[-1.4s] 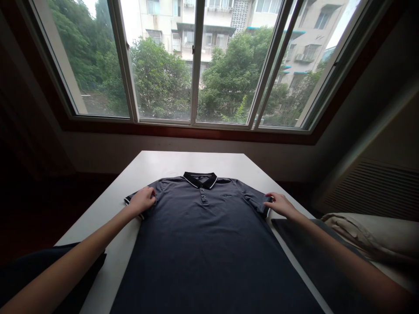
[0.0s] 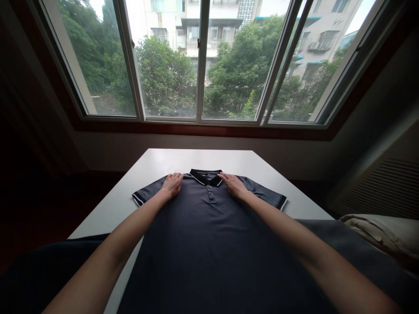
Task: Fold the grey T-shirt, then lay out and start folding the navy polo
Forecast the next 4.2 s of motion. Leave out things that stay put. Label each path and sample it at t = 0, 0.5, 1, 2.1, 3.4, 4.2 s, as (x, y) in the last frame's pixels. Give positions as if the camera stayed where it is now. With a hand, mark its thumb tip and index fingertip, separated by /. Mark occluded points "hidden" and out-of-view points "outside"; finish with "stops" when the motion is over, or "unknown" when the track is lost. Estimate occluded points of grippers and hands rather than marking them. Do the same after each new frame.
navy polo shirt: (215, 235) (215, 232) (214, 230) (214, 256) stops
right hand: (229, 184)/(219, 174) (219, 181)/(216, 177) (218, 180)/(216, 176) (227, 274)/(215, 245) unknown

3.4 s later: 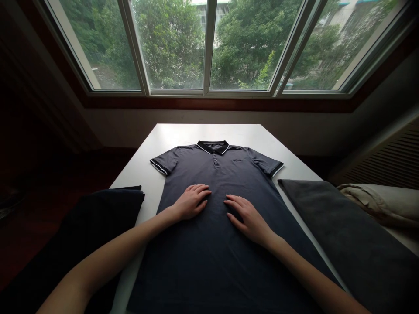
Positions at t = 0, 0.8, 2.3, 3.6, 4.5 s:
left hand: (207, 202)/(213, 194) (207, 202)/(212, 193) (168, 165)/(162, 160) (169, 170)/(174, 164) (167, 165)/(170, 162)

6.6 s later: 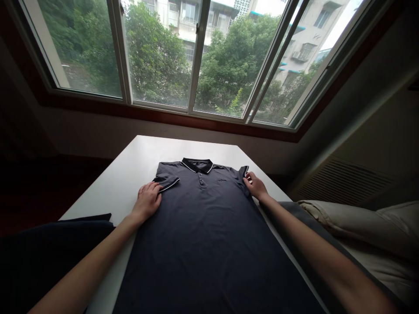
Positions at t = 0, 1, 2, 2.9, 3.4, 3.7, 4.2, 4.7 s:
right hand: (245, 180)/(245, 178) (231, 184)/(229, 180) (239, 183)/(239, 183) (239, 185)/(241, 186) stops

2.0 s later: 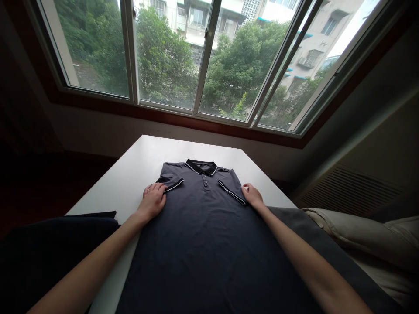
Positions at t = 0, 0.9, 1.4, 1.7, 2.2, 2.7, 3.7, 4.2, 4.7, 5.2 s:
navy polo shirt: (203, 233) (202, 231) (202, 230) (202, 230) (202, 228) (202, 226) (202, 225) (202, 224) (203, 222) (202, 218)

